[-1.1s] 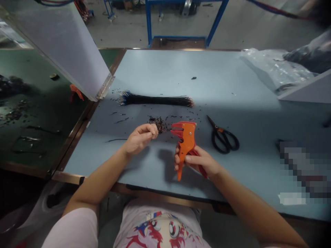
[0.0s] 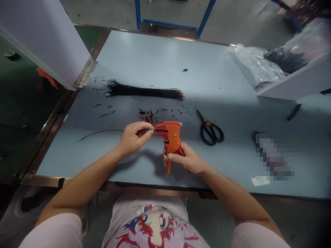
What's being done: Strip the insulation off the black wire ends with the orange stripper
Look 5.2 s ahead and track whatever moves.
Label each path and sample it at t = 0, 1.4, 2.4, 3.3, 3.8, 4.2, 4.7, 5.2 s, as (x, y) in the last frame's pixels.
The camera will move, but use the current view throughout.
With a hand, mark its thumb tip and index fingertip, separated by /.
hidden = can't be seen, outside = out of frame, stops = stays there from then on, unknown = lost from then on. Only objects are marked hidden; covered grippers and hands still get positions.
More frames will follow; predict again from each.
orange wire stripper: (173, 140) (174, 141) (187, 130) (182, 133) (182, 133) (181, 133) (181, 134) (177, 136)
right hand: (167, 157)/(166, 153) (165, 155)/(170, 165) (179, 142)/(175, 142) (174, 150)/(170, 144) (173, 149)/(169, 142) (171, 150)/(168, 143) (171, 150)/(168, 145) (170, 153)/(167, 148)

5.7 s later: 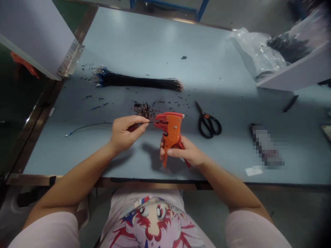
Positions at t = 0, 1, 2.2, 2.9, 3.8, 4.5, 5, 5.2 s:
orange wire stripper: (173, 132) (172, 135) (171, 132) (181, 126) (180, 123) (195, 114) (187, 118) (170, 127)
single black wire with blue tip: (110, 123) (113, 124) (112, 125) (106, 126) (112, 125) (105, 121) (104, 131) (97, 130)
left hand: (148, 124)/(148, 123) (149, 126)/(150, 126) (149, 126)/(151, 127) (144, 120)/(145, 120) (156, 140)/(156, 139) (145, 126)/(144, 126) (143, 120)/(146, 118) (137, 117)/(138, 117)
right hand: (166, 153)/(162, 146) (165, 151)/(163, 151) (163, 145)/(170, 155) (173, 140)/(168, 136) (165, 138)/(167, 131) (181, 122)/(183, 120) (177, 128)/(176, 124) (169, 138)/(165, 133)

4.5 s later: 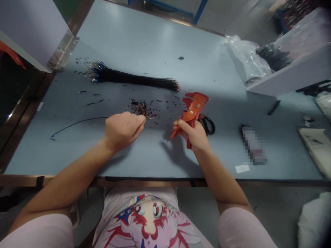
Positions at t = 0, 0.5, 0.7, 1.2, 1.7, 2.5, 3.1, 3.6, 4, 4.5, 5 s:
orange wire stripper: (192, 113) (185, 117) (168, 126) (177, 121) (170, 127) (170, 130) (169, 131) (169, 133) stops
single black wire with blue tip: (101, 118) (100, 128) (93, 127) (97, 130) (100, 124) (104, 127) (105, 130) (105, 131) stops
left hand: (143, 123)/(142, 124) (141, 117)/(144, 116) (135, 115)/(136, 115) (140, 116)/(143, 116) (141, 118)/(142, 119) (144, 119)/(146, 119) (146, 124)/(148, 123) (148, 124)/(149, 124) (147, 125)/(148, 125) (147, 125)/(149, 127) (147, 126)/(148, 129)
right hand: (178, 121)/(180, 119) (175, 127)/(173, 123) (166, 137)/(162, 132) (169, 132)/(166, 128) (163, 138)/(160, 133) (165, 143)/(161, 140) (165, 145)/(160, 144) (164, 146)/(161, 147) (164, 144)/(161, 146) (163, 144)/(165, 150) (164, 143)/(169, 154)

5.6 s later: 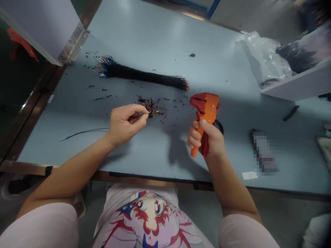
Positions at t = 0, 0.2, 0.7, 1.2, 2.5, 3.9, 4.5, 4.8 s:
orange wire stripper: (205, 117) (199, 118) (189, 126) (165, 138) (174, 133) (177, 134) (177, 136) (178, 136)
single black wire with blue tip: (105, 129) (107, 130) (111, 128) (106, 131) hidden (122, 139) (120, 142) (119, 144)
left hand: (146, 115)/(147, 117) (147, 115)/(148, 116) (151, 116)/(153, 116) (146, 110)/(146, 111) (145, 110)/(151, 119) (163, 129)/(162, 129) (167, 135)/(168, 134) (167, 135)/(168, 135)
right hand: (198, 121)/(195, 130) (193, 124)/(189, 131) (178, 141)/(176, 139) (170, 143)/(162, 142) (168, 152)/(166, 142) (179, 149)/(166, 144) (175, 151)/(170, 150) (175, 151)/(171, 150)

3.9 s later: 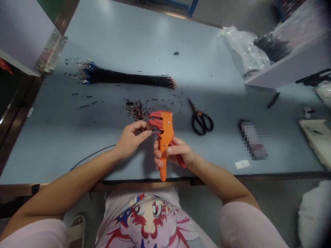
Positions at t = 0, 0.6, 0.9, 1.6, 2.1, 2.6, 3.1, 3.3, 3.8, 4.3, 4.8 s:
orange wire stripper: (165, 134) (166, 137) (167, 137) (166, 135) (168, 123) (170, 121) (170, 121) (169, 122) (166, 127) (165, 131) (164, 133)
single black wire with blue tip: (110, 147) (108, 150) (107, 152) (102, 154) (84, 150) (93, 134) (100, 139) (95, 135) (92, 132) (95, 128) (96, 128)
left hand: (152, 131)/(151, 131) (156, 136)/(158, 135) (156, 137)/(157, 136) (156, 136)/(158, 135) (137, 123)/(137, 124) (132, 115)/(135, 113) (143, 130)/(143, 132) (138, 120)/(140, 119) (135, 118)/(137, 116) (138, 123)/(140, 120) (140, 126)/(142, 125)
right hand: (168, 149)/(156, 146) (165, 152)/(160, 151) (164, 152)/(161, 152) (160, 148)/(165, 154) (167, 126)/(162, 125) (167, 130)/(161, 126) (167, 130)/(161, 127) (165, 132)/(160, 128) (160, 141)/(156, 135) (159, 151)/(155, 144) (156, 151)/(154, 147)

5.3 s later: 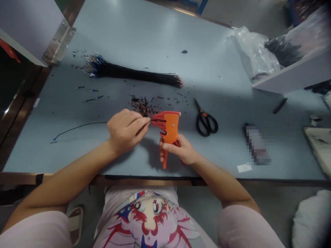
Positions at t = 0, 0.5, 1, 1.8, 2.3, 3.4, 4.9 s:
single black wire with blue tip: (103, 123) (103, 123) (104, 123) (104, 123) (105, 123) (104, 123) (103, 134)
left hand: (147, 124)/(149, 123) (147, 124)/(150, 123) (147, 123)/(150, 122) (147, 124)/(150, 124) (147, 125)/(149, 126) (147, 122)/(150, 123) (148, 125)/(146, 130)
right hand: (163, 146)/(162, 147) (163, 145)/(163, 149) (165, 148)/(163, 149) (163, 146)/(167, 154) (164, 145)/(170, 154) (169, 143)/(165, 147) (164, 146)/(163, 144)

